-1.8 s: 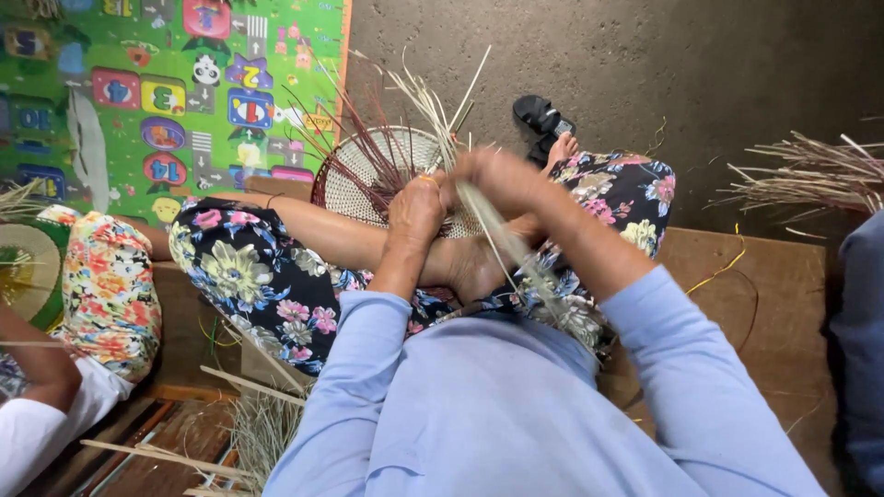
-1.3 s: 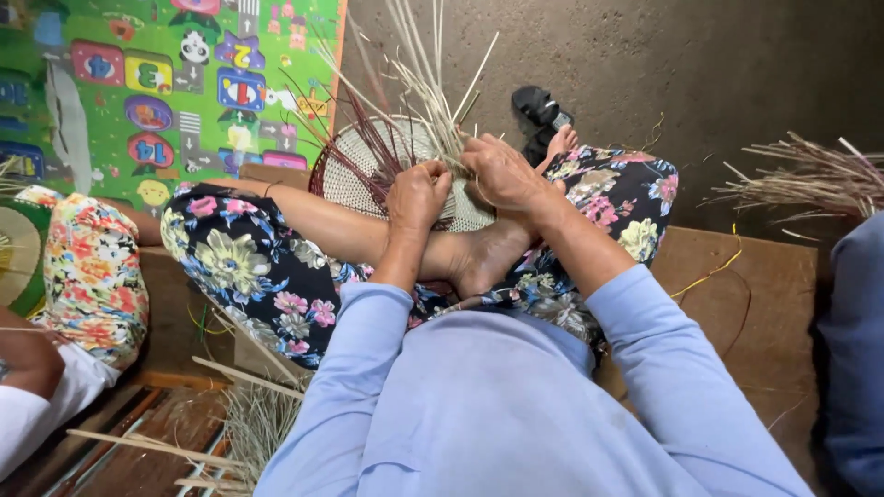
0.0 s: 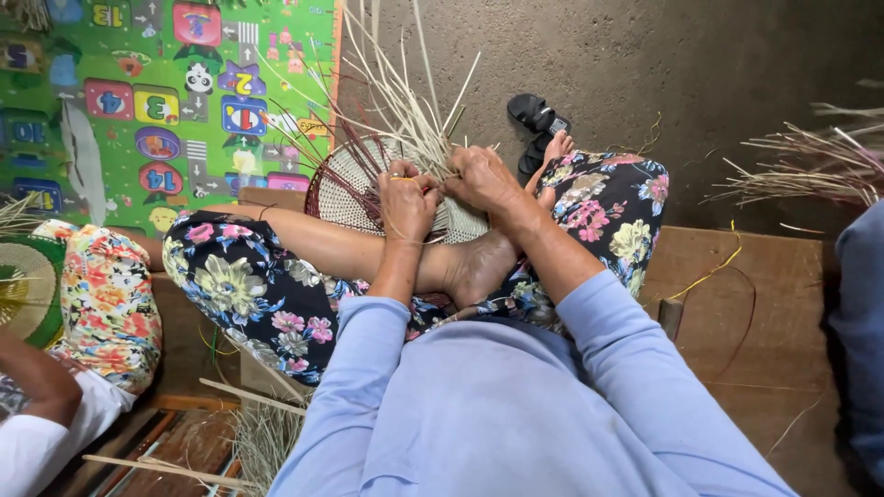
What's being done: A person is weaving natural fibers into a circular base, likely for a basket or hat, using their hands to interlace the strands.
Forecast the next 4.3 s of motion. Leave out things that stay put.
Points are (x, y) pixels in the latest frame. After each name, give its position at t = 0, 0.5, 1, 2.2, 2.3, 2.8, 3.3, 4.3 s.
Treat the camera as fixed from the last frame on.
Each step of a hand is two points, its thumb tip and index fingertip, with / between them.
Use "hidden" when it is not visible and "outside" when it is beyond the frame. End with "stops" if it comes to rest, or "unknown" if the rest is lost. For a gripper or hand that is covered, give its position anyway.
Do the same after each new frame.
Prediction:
left hand: (442, 189)/(439, 189) (444, 194)/(437, 189) (441, 193)/(436, 187) (451, 187)/(448, 172) (451, 181)/(445, 179) (449, 186)/(437, 185) (452, 185)/(444, 175) (452, 179)/(431, 162)
right hand: (440, 181)/(455, 180) (444, 184)/(457, 181) (448, 188)/(451, 177) (449, 164)/(460, 168) (451, 169)/(466, 171) (463, 188)/(465, 185) (447, 154)/(455, 152) (458, 172)/(459, 171)

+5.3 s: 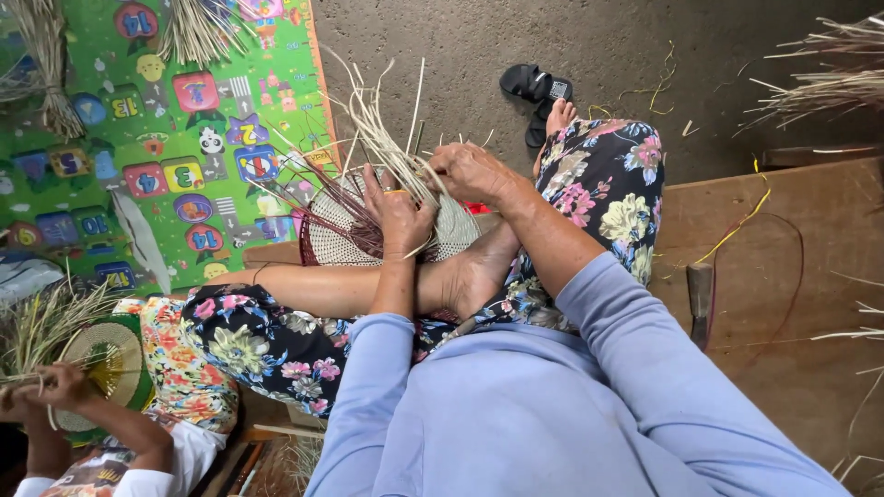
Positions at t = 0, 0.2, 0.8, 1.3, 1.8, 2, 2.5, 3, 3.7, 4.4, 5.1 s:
left hand: (433, 200)/(423, 194) (435, 197)/(422, 192) (436, 192)/(421, 194) (430, 202)/(421, 201) (435, 187)/(424, 193) (433, 188)/(418, 190) (394, 150)/(384, 143) (307, 114)/(297, 117) (403, 173)/(385, 140) (425, 166)/(424, 169) (436, 161)/(437, 169)
right hand: (428, 181)/(435, 182) (432, 191)/(434, 189) (433, 185)/(432, 183) (429, 181)/(417, 179) (431, 183)/(426, 184) (444, 194)/(440, 195) (387, 188)/(370, 168) (460, 265)/(454, 263) (454, 189)/(425, 169) (433, 183)/(430, 178) (442, 181)/(444, 185)

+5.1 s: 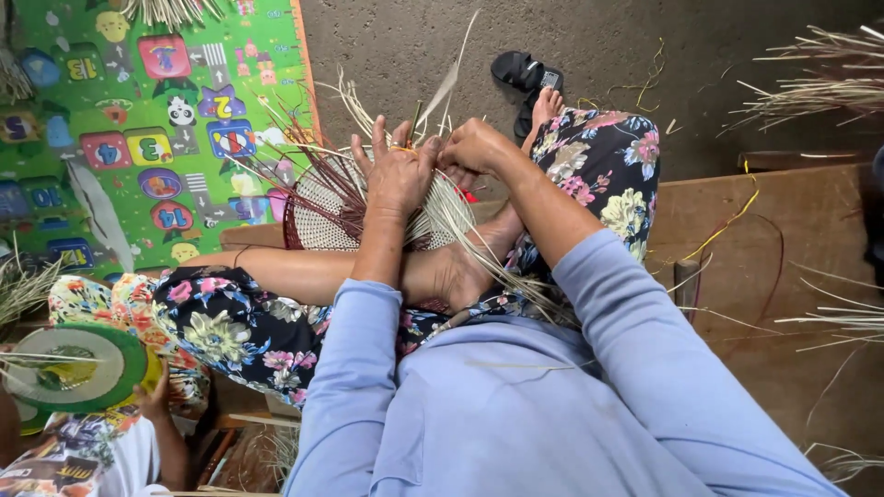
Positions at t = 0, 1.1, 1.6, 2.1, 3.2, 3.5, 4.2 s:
left hand: (437, 142)/(435, 151) (433, 177)/(430, 176) (425, 175)/(427, 173) (421, 178)/(422, 176) (425, 124)/(442, 133) (442, 139)/(436, 154) (434, 166)/(422, 172)

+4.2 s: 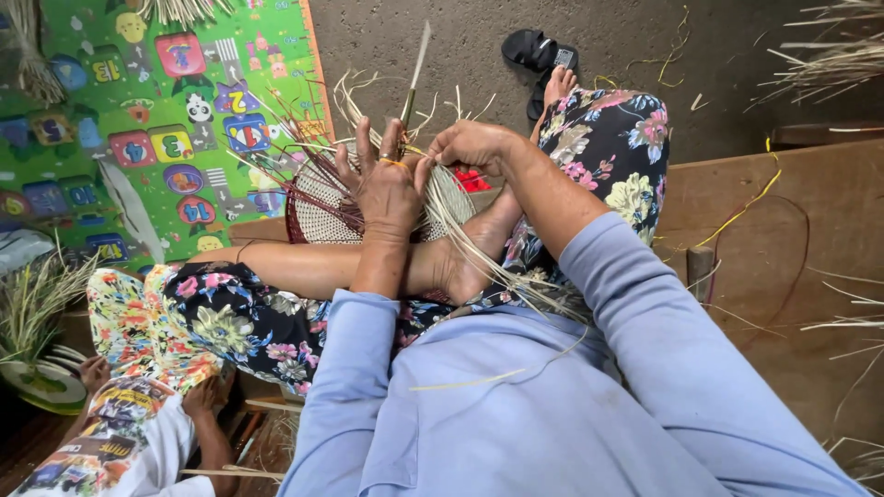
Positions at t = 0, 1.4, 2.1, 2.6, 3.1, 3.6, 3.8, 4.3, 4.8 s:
left hand: (429, 159)/(419, 165) (429, 162)/(421, 165) (434, 136)/(433, 139) (419, 155)/(414, 159) (385, 151)/(381, 159) (404, 178)/(394, 174) (405, 188)/(400, 193) (401, 198)/(397, 204) (405, 198)/(407, 194)
right hand: (438, 165)/(429, 167) (435, 162)/(430, 162) (436, 144)/(439, 157) (430, 153)/(430, 158) (432, 156)/(429, 160) (431, 170)/(430, 166) (431, 168)/(429, 164) (434, 150)/(429, 148) (443, 167)/(435, 162)

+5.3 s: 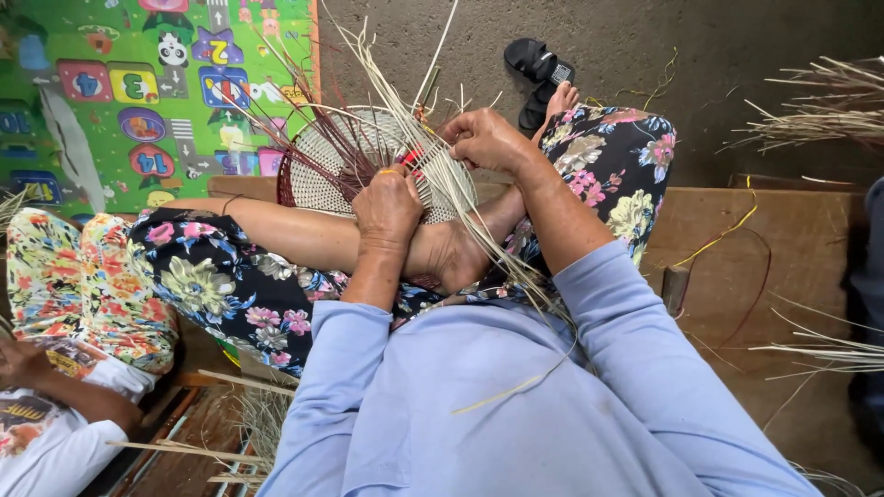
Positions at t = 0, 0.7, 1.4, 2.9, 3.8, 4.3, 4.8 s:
left hand: (411, 179)/(408, 184) (408, 177)/(408, 181) (408, 177)/(407, 181) (206, 303)/(194, 287) (411, 169)/(412, 152) (427, 174)/(423, 170) (414, 166)/(413, 167)
right hand: (454, 154)/(442, 141) (453, 148)/(451, 149) (451, 146)/(446, 142) (457, 143)/(458, 149) (438, 165)/(438, 155) (460, 172)/(453, 160) (434, 173)/(446, 173)

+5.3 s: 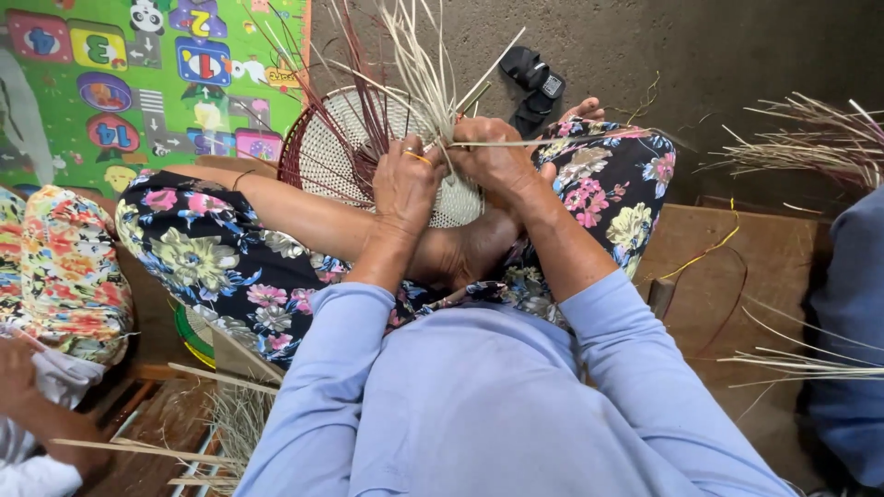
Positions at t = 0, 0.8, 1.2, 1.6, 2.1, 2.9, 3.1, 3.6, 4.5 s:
round cream and maroon woven base with loose strands: (380, 157) (383, 157) (386, 156) (389, 156) (391, 159) (395, 160) stops
right hand: (440, 154)/(453, 155) (454, 161)/(469, 160) (452, 159)/(469, 158) (458, 155)/(472, 156) (459, 158)/(468, 162) (463, 161)/(476, 161) (468, 154)/(481, 158) (460, 161)/(470, 158) (467, 149)/(481, 154)

